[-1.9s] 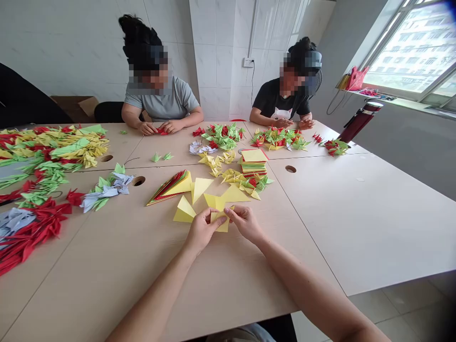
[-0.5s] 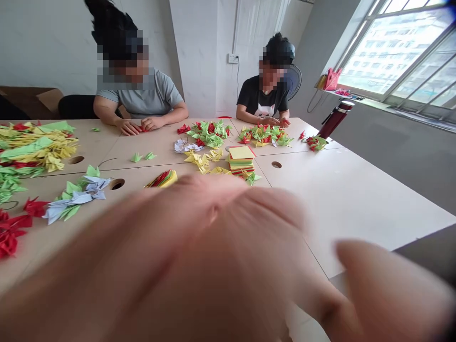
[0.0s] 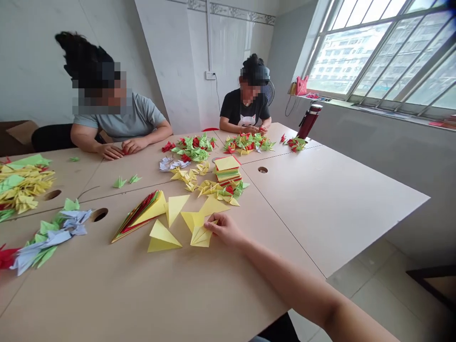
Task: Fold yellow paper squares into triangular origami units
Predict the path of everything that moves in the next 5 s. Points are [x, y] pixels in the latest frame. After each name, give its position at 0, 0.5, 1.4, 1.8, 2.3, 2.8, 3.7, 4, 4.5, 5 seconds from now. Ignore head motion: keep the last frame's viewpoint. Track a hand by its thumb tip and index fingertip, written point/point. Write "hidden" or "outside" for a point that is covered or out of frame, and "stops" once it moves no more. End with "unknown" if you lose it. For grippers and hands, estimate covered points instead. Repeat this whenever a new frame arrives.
creased yellow origami paper: [202, 232] [200, 230] [202, 228] [202, 227] [198, 234] [201, 231] [202, 250] [203, 253] [202, 259] [202, 253]
right hand: [204, 224]/[207, 228] [205, 223]/[208, 227] [209, 218]/[211, 223] [210, 216]/[212, 222] [203, 226]/[206, 230] [206, 222]/[211, 227] [210, 240]/[207, 242] [210, 279]/[201, 256] [206, 304]/[204, 255] [204, 306]/[204, 255]

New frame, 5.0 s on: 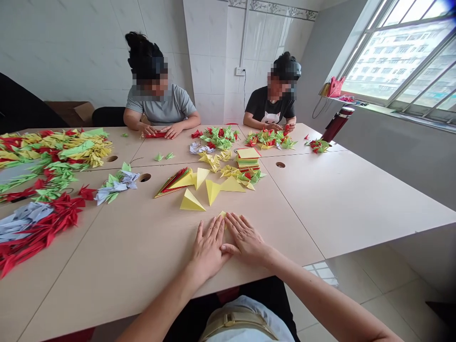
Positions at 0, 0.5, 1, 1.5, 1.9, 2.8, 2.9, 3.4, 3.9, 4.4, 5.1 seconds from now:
creased yellow origami paper: [223, 217] [227, 218] [230, 220] [224, 221] [222, 217] [217, 198] [219, 198] [218, 194] [216, 191] [219, 197] [222, 192]
left hand: [229, 247]/[227, 220] [238, 245]/[230, 220] [239, 247]/[229, 215] [228, 248]/[217, 220] [217, 231]/[215, 217] [221, 198]/[220, 200] [221, 198]/[221, 199] [222, 199]/[221, 200] [218, 196]/[211, 192] [222, 203]/[217, 196] [220, 197]/[219, 196]
right hand: [222, 251]/[224, 219] [233, 247]/[234, 217] [233, 247]/[234, 217] [234, 233]/[232, 217] [234, 215]/[233, 219] [223, 199]/[224, 206] [225, 198]/[226, 205] [226, 199]/[222, 186] [224, 198]/[221, 199] [223, 200]/[222, 205] [223, 198]/[223, 199]

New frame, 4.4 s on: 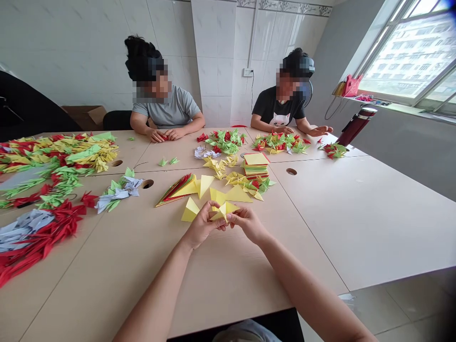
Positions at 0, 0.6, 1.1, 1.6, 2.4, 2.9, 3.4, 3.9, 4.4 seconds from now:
creased yellow origami paper: [223, 211] [226, 204] [225, 209] [219, 206] [223, 210] [210, 203] [226, 220] stops
left hand: [226, 218]/[220, 209] [224, 211]/[223, 209] [223, 211]/[224, 211] [218, 207]/[219, 208] [221, 209]/[222, 212] [212, 203]/[212, 200] [228, 215]/[229, 213] [228, 219]/[232, 223] [228, 218]/[231, 223]

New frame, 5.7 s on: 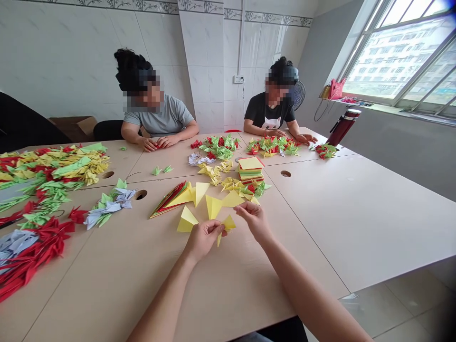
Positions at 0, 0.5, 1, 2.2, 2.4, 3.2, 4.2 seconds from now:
creased yellow origami paper: [227, 226] [223, 223] [220, 223] [223, 219] [225, 228] [225, 237] [226, 239]
left hand: [225, 225]/[227, 231] [223, 221]/[221, 217] [220, 220]/[220, 219] [230, 230]/[222, 211] [223, 226]/[223, 217] [221, 224]/[225, 225] [222, 223]/[225, 227]
right hand: [235, 208]/[236, 215] [228, 219]/[229, 225] [227, 220]/[223, 219] [227, 221]/[230, 221] [224, 228]/[230, 226] [225, 239]/[228, 236] [225, 240]/[230, 236]

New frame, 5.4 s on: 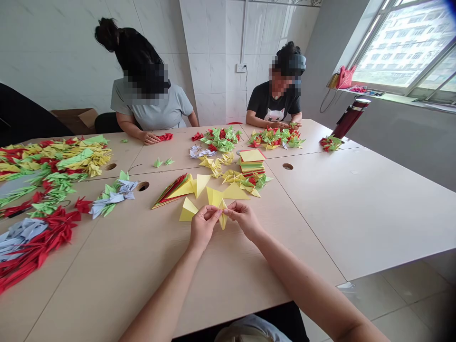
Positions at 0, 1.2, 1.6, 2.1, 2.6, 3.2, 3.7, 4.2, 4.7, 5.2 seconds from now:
left hand: [222, 211]/[218, 211] [230, 217]/[223, 215] [231, 218]/[224, 216] [227, 215]/[222, 214] [224, 212]/[224, 214] [229, 217]/[221, 214] [231, 219]/[224, 213] [229, 217]/[226, 216] [229, 217]/[225, 217] [222, 211]/[219, 211]
right hand: [225, 209]/[229, 213] [228, 206]/[227, 212] [232, 202]/[229, 211] [228, 207]/[228, 212] [227, 210]/[231, 211] [227, 206]/[229, 213] [229, 204]/[227, 210] [228, 206]/[226, 211] [228, 204]/[226, 209] [224, 210]/[227, 212]

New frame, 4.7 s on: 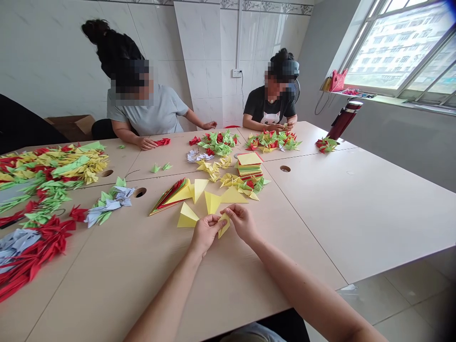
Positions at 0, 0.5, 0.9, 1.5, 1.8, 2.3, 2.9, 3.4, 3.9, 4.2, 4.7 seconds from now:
creased yellow origami paper: [224, 224] [218, 218] [219, 218] [223, 225] [224, 220] [227, 216] [227, 218] [223, 214] stops
left hand: [228, 221]/[224, 222] [220, 216]/[217, 216] [221, 217]/[219, 216] [228, 220]/[224, 223] [232, 228]/[228, 224] [230, 227]/[230, 226] [231, 228]/[230, 222] [225, 224]/[222, 212] [225, 223]/[223, 213] [225, 223]/[224, 216] [219, 216]/[217, 212]

